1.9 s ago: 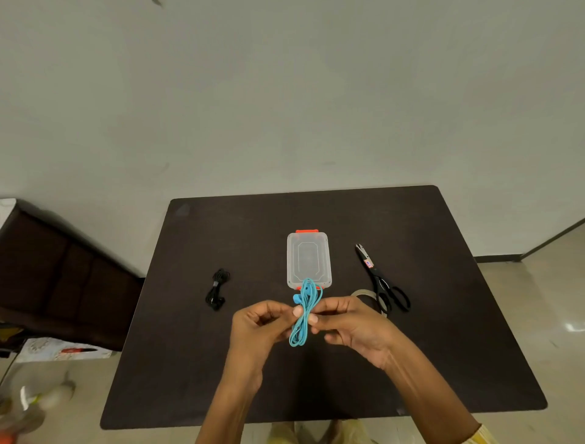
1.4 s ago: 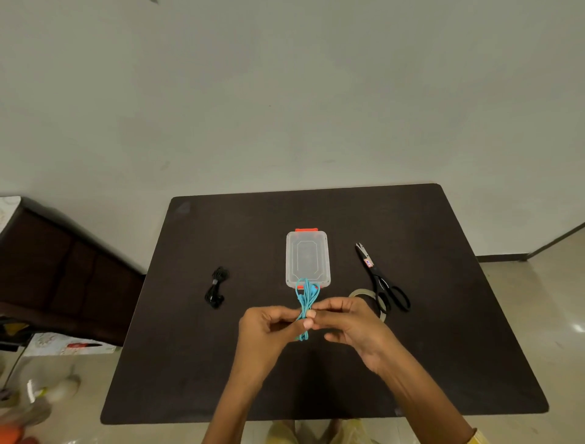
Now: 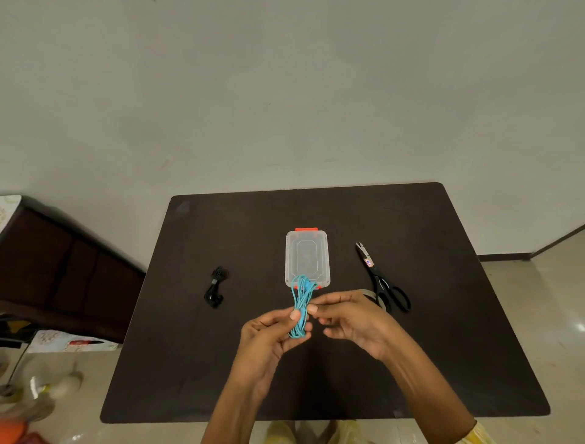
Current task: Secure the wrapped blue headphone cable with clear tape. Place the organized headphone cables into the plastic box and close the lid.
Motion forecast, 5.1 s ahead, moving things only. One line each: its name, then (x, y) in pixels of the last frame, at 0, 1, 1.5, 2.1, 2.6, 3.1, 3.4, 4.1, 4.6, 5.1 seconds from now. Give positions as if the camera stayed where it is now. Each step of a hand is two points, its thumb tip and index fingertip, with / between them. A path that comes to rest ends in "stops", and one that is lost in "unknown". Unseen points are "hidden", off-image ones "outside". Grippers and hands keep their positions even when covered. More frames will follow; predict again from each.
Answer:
blue headphone cable: (301, 306) (302, 305) (300, 303) (301, 303) (303, 302) (303, 296) (308, 295) (275, 278) (239, 276) (239, 282)
left hand: (297, 317)/(304, 309) (296, 313)/(313, 313) (294, 307)/(310, 311) (301, 311)/(307, 311) (298, 302)/(312, 308) (298, 293)/(315, 308) (300, 292)/(317, 310) (256, 296)/(266, 296) (208, 292)/(216, 292) (217, 295)/(226, 296)
right hand: (305, 313)/(301, 308) (308, 310)/(300, 304) (304, 307)/(298, 303) (305, 308)/(297, 304) (304, 304)/(299, 300) (304, 300)/(299, 301) (307, 297)/(303, 301) (273, 276)/(281, 280) (230, 273)/(246, 275) (272, 247)/(280, 247)

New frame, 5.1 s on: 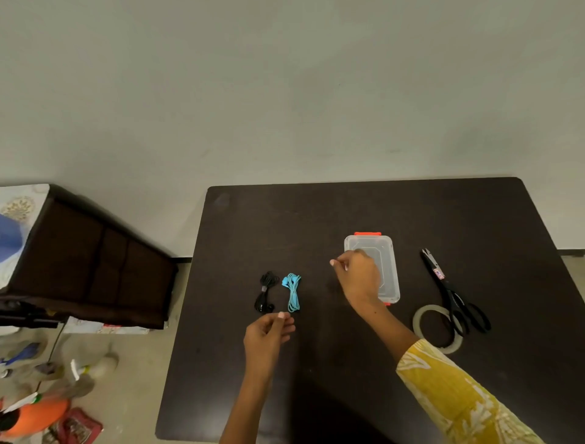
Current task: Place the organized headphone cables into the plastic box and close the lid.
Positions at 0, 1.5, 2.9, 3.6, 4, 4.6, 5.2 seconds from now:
blue headphone cable: (292, 291) (292, 291) hidden (296, 282) (355, 340) (350, 362) (350, 362)
black headphone cable: (265, 292) (265, 292) (265, 292) (265, 292) (265, 292) (266, 289) (301, 289)
clear plastic box with orange clips: (375, 270) (359, 348) (360, 354) stops
clear plastic lid: (375, 267) (358, 344) (353, 278) stops
left hand: (280, 316)/(289, 317) (317, 356)/(317, 354) (312, 270)/(320, 287) (297, 290)/(292, 282) (357, 353)/(357, 346) (279, 304)/(276, 303) (295, 300)/(302, 299)
right hand: (335, 258)/(342, 257) (406, 346)/(406, 341) (389, 278)/(388, 282) (387, 308)/(383, 301) (401, 324)/(394, 317) (387, 334)/(380, 329) (396, 331)/(389, 329)

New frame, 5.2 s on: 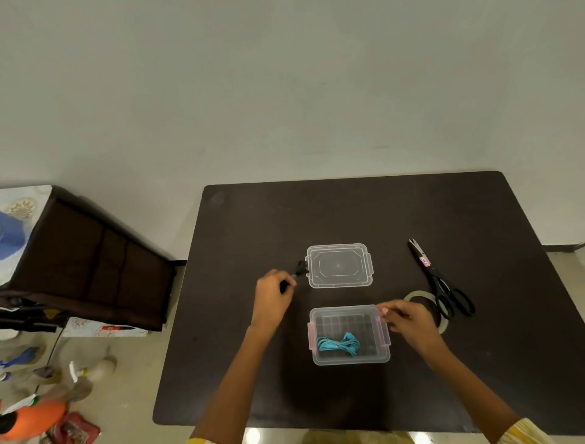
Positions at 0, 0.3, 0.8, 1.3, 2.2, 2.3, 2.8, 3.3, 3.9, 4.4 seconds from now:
blue headphone cable: (339, 344) (339, 344) (339, 344) (339, 344) (339, 344) (339, 344) (339, 344) (339, 344) (335, 300) (332, 268)
black headphone cable: (292, 277) (346, 317) (350, 332) (350, 332) (350, 332) (350, 332) (350, 332) (350, 332) hidden hidden
clear plastic box with orange clips: (349, 335) (349, 335) (349, 335) (349, 335) (349, 335) (349, 335) (349, 335) (349, 335) (344, 305) (332, 269)
clear plastic lid: (339, 265) (339, 265) (339, 265) (345, 272) (350, 336) (349, 334) (348, 335) (350, 335) (344, 303) (332, 268)
left hand: (287, 286)/(293, 284) (338, 326)/(345, 327) (317, 281)/(320, 274) (297, 290)/(313, 265) (322, 339)/(322, 333) (320, 337)/(316, 329) (317, 337)/(317, 344) (315, 338)/(317, 352) (344, 324)/(355, 297) (343, 285)/(338, 258)
right hand: (382, 312)/(376, 310) (397, 301)/(390, 299) (380, 292)/(376, 279) (381, 287)/(376, 267) (380, 327)/(382, 326) (380, 325)/(382, 326) (378, 324)/(382, 324) (379, 324)/(386, 326) (360, 266)/(356, 259) (397, 323)/(407, 315)

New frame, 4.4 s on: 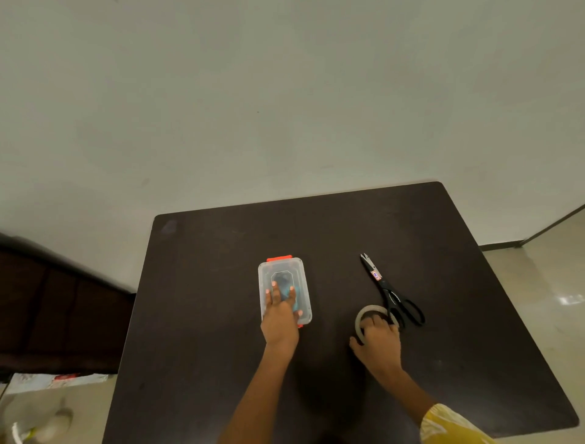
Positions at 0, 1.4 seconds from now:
roll of clear tape: (377, 326) (338, 295)
right hand: (352, 341)/(362, 331) (371, 294)/(380, 279)

